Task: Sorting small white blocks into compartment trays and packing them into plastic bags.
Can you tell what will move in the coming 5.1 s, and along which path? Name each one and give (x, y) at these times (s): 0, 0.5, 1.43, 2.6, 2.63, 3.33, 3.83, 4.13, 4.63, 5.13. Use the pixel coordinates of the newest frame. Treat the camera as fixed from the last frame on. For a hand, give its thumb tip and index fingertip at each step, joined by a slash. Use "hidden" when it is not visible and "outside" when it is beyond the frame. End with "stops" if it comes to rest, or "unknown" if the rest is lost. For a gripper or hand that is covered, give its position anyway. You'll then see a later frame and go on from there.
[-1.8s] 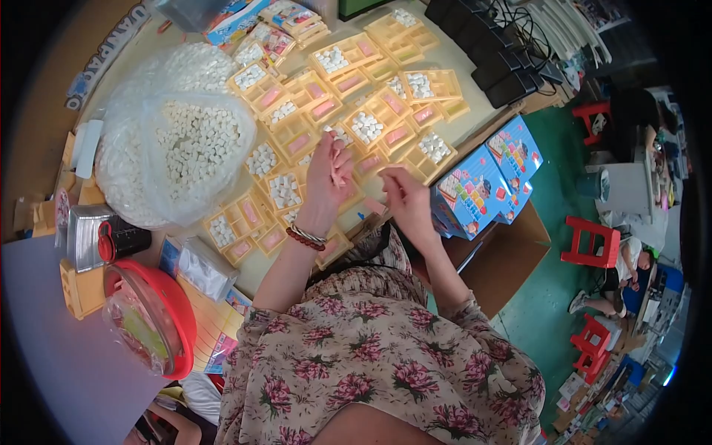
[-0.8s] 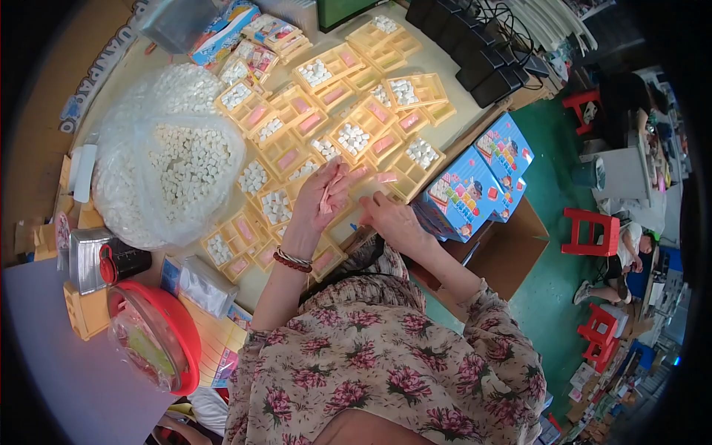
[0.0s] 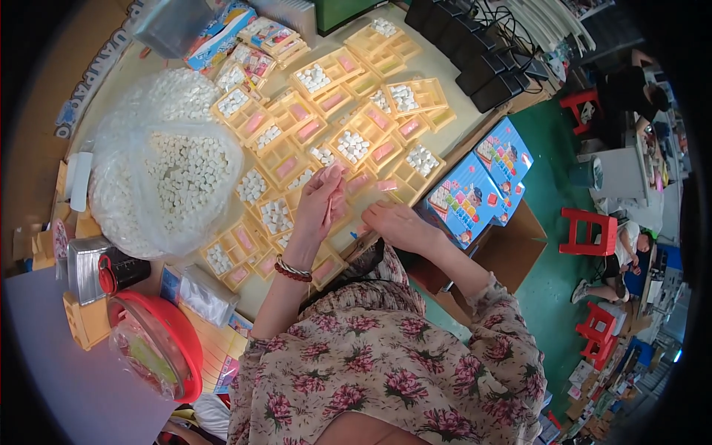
bunch of pink packets: (336, 200) (349, 190) (332, 157) (327, 137) (329, 138) (324, 140) (332, 129) (322, 123) (338, 128) hidden
small pink packet: hidden hidden (437, 111) (433, 92) stops
small pink packet: hidden hidden hidden hidden hidden hidden (353, 101) (374, 77) (403, 46) (403, 46)
left hand: (334, 168)/(344, 173) (347, 157)/(366, 167) (321, 128)/(339, 120) (322, 119)/(312, 99) (324, 119)/(313, 99) (332, 122)/(331, 95) (325, 109)/(318, 91) (314, 105)/(323, 87) (348, 132)/(329, 89) (308, 138)/(323, 135)
right hand: (377, 223)/(373, 218) (447, 117)/(445, 114) (426, 101)/(428, 100) (338, 104)/(342, 107) (335, 112)/(338, 116) (395, 52)/(396, 49) (352, 111)/(353, 96) (416, 46)/(427, 42) (348, 124)/(345, 120) (383, 23)/(383, 22)

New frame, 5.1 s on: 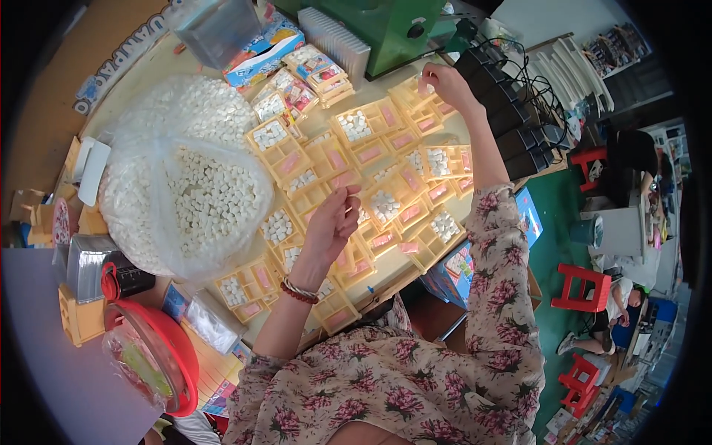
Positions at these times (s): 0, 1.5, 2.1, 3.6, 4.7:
left hand: (342, 191)/(357, 190) (161, 325)/(182, 337) outside (125, 416)/(134, 417) (169, 417)/(164, 419)
right hand: (427, 78)/(428, 76) (342, 326)/(344, 327) (313, 352)/(319, 343) (429, 238)/(431, 231) (279, 339)/(277, 332)

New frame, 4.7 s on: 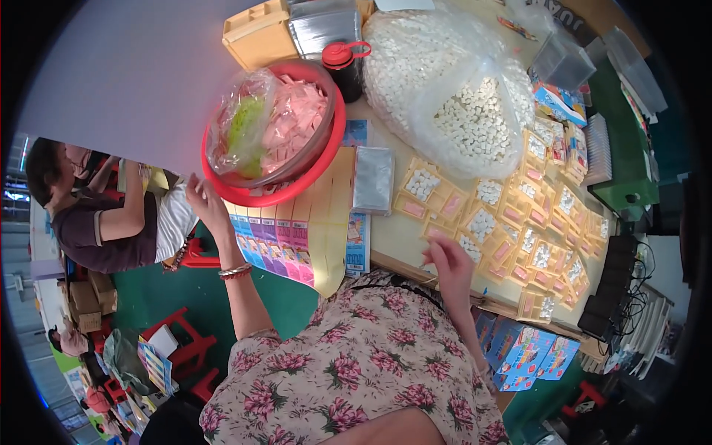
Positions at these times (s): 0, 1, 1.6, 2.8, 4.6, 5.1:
translucent bowl of pink packets and green pieces: (270, 125) (249, 99) (255, 75) (272, 70) (278, 129) (278, 129)
bunch of strawberry sachets: hidden hidden hidden (217, 147) (407, 251) (410, 255)
left hand: (205, 178)/(194, 175) (242, 181)/(237, 170) (324, 157)/(325, 110) (222, 131)/(224, 128) (417, 255)/(419, 249) (422, 259)/(424, 248)
right hand: (432, 248)/(429, 242) (312, 98)/(314, 82) (333, 71)/(334, 64) (351, 74)/(351, 61) (438, 220)/(435, 220) (444, 217)/(441, 220)

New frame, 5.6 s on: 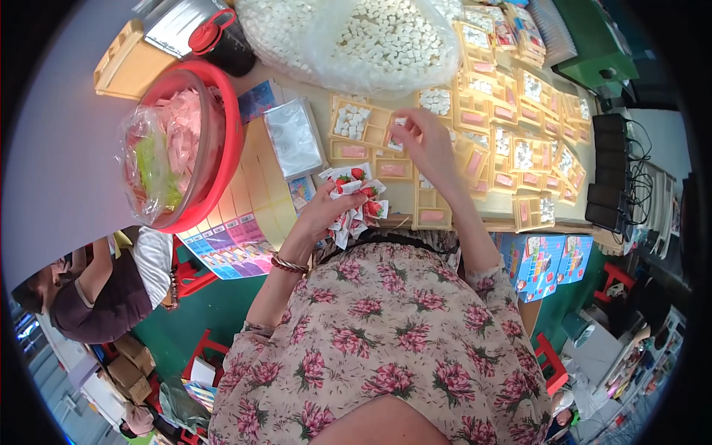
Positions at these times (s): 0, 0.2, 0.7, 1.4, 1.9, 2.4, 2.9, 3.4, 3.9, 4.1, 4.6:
bunch of strawberry sachets: (354, 202) (363, 208) (351, 210) (358, 213) (349, 212) (369, 222) (367, 211) (379, 211) (371, 197) stops
strawberry sachet: hidden hidden hidden hidden hidden (369, 201) (395, 208) (419, 214) (440, 220) stops
strawberry sachet: hidden hidden hidden hidden hidden hidden hidden (412, 201) (477, 168) (479, 167) (475, 160)
strawberry sachet: hidden hidden hidden hidden hidden hidden hidden hidden (489, 226) (489, 226) (480, 207)
left hand: (364, 196)/(366, 180) (373, 200)/(376, 189) (363, 203)/(365, 190) (370, 205)/(374, 194) (360, 206)/(361, 192) (382, 210)/(383, 196) (378, 204)/(380, 192) (392, 204)/(392, 193) (382, 187)/(384, 179) (378, 189)/(381, 180) (372, 184)/(376, 176)
right hand: (395, 130)/(395, 121) (366, 168)/(358, 154) (402, 159)/(402, 155) (360, 176)/(362, 173) (361, 146)/(363, 150) (364, 172)/(364, 169) (427, 220)/(434, 217) (416, 198)/(417, 191) (484, 158)/(486, 158) (482, 151)/(487, 149) (469, 211)/(478, 203)

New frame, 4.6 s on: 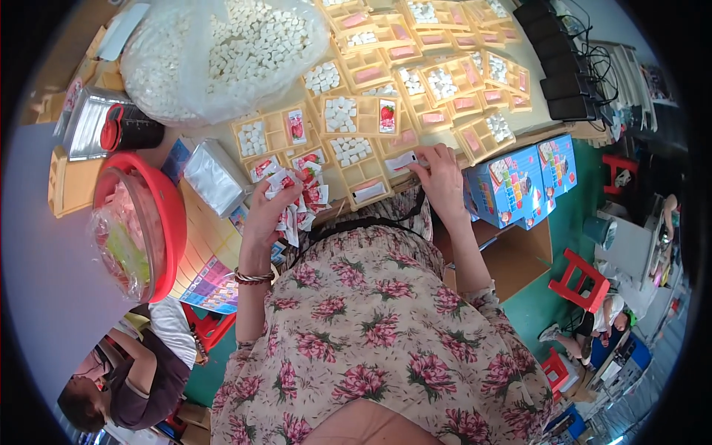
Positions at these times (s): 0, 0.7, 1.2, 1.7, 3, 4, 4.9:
bunch of strawberry sachets: (298, 200) (297, 204) (292, 202) (293, 205) (295, 197) (373, 140) (376, 141)
strawberry sachet: (400, 161) (394, 166) (401, 163) (393, 141) stops
left hand: (297, 186)/(299, 177) (297, 191)/(299, 181) (290, 186)/(292, 176) (291, 189)/(293, 178) (288, 180)/(293, 170) (372, 118)/(379, 114) (390, 125)/(388, 117)
right hand: (414, 166)/(421, 153) (400, 168)/(403, 159) (410, 170)/(408, 163) (401, 165)/(394, 151) (374, 201)/(370, 195) (450, 109)/(442, 112) (429, 135)/(428, 140)

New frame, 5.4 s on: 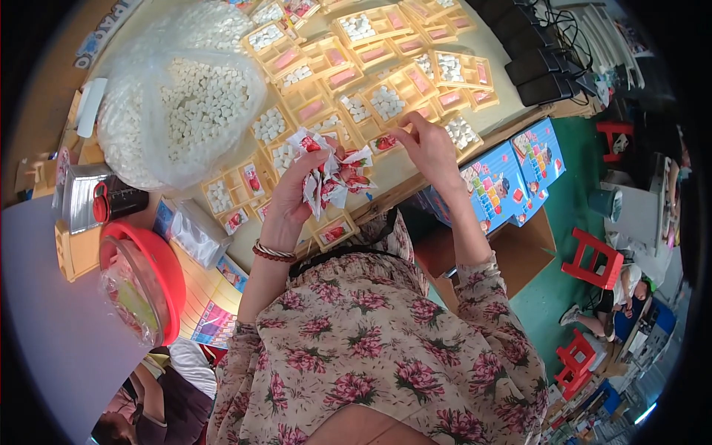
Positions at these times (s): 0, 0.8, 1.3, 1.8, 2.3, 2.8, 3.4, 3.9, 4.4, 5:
bunch of strawberry sachets: (332, 172) (336, 177) (341, 172) (338, 174) (308, 182) (279, 189) (324, 200) (350, 215) (325, 223) (303, 235)
strawberry sachet: (400, 158) (431, 155) stops
strawberry sachet: hidden hidden (367, 164) (422, 125) (418, 118) stops
strawberry sachet: hidden hidden hidden (353, 110) (348, 108) (318, 109) (311, 111) stops
strawberry sachet: hidden hidden hidden hidden hidden hidden (304, 166) (336, 176) (334, 142) (313, 151)
left hand: (322, 150)/(334, 144) (330, 154)/(338, 147) (338, 155)/(351, 148) (336, 152)/(348, 145) (304, 160)/(317, 149) (275, 172)/(286, 159) (325, 180)/(331, 178) (357, 193)/(364, 181) (330, 204)/(334, 197) (306, 215)/(310, 213)
right hand: (397, 134)/(408, 131) (434, 86)/(431, 80) (377, 161)/(375, 158) (436, 117)/(437, 116) (356, 119)/(362, 106) (332, 107)/(334, 103) (307, 159)/(309, 158) (337, 178)/(345, 172) (335, 122)/(342, 129) (311, 136)/(325, 136)

